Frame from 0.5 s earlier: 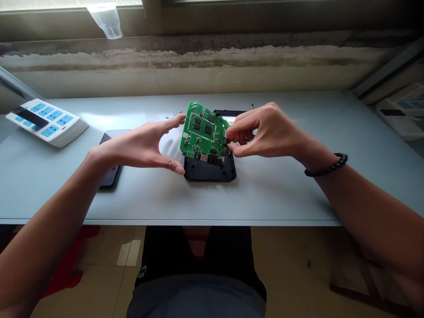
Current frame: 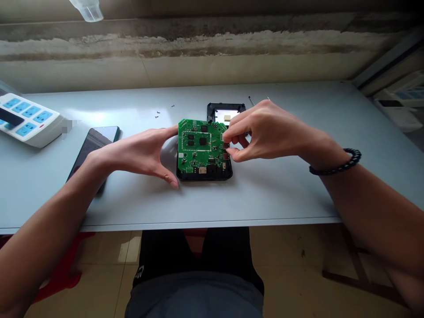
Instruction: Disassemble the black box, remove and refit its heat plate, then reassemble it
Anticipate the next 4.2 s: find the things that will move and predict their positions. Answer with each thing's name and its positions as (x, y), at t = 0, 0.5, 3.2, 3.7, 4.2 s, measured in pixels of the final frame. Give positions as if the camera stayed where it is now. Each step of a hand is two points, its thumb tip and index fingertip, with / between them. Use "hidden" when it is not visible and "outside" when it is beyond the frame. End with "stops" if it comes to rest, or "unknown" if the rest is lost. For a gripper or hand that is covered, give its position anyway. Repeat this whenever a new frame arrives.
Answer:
green circuit board: (203, 148) (204, 155) hidden hidden (206, 164)
left hand: (184, 187)/(203, 127) (184, 189)/(193, 124) (183, 188)/(203, 129) stops

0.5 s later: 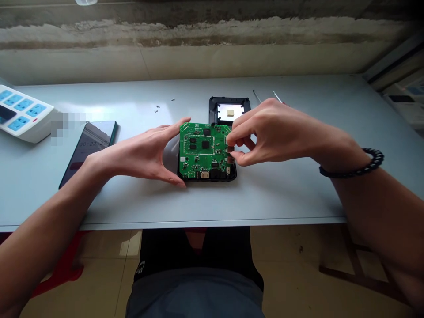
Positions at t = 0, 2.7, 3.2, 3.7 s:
green circuit board: (205, 152) hidden hidden (208, 161)
left hand: (185, 188)/(194, 119) (184, 187)/(205, 124) (184, 187)/(206, 126) (183, 186)/(209, 125)

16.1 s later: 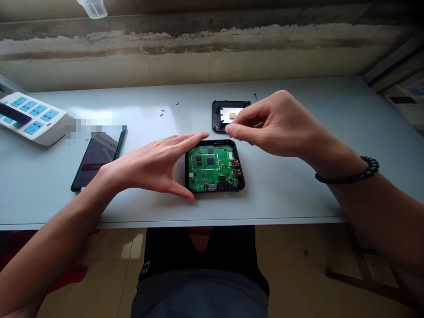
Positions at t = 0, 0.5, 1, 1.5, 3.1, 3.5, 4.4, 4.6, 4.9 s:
black box cover with metal heat plate: (232, 116) (232, 116) (233, 116) (232, 115) hidden (234, 117) (222, 86) (219, 85) (219, 78)
left hand: (196, 201)/(210, 134) (192, 202)/(206, 136) (185, 136)/(198, 126) (176, 122)/(187, 130) (204, 96)/(209, 91) (191, 98)/(196, 96) (190, 99)/(191, 123) (188, 92)/(191, 122) (187, 86)/(192, 119)
right hand: (227, 130)/(243, 143) (233, 110)/(234, 106) (223, 126)/(226, 104) (225, 134)/(228, 108) unknown

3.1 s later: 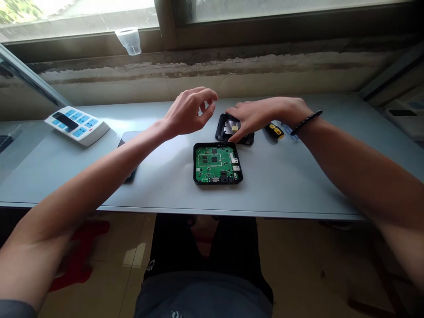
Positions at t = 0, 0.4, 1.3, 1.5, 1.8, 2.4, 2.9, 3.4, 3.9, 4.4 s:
black box cover with metal heat plate: hidden (237, 126) (225, 102) (223, 101) (221, 97) (202, 87) (198, 84) (218, 98) (216, 113) (218, 115)
left hand: (212, 109)/(216, 105) (201, 110)/(205, 109) (201, 111)/(201, 129) (200, 106)/(201, 128) (199, 102)/(202, 126) (197, 102)/(221, 114) unknown

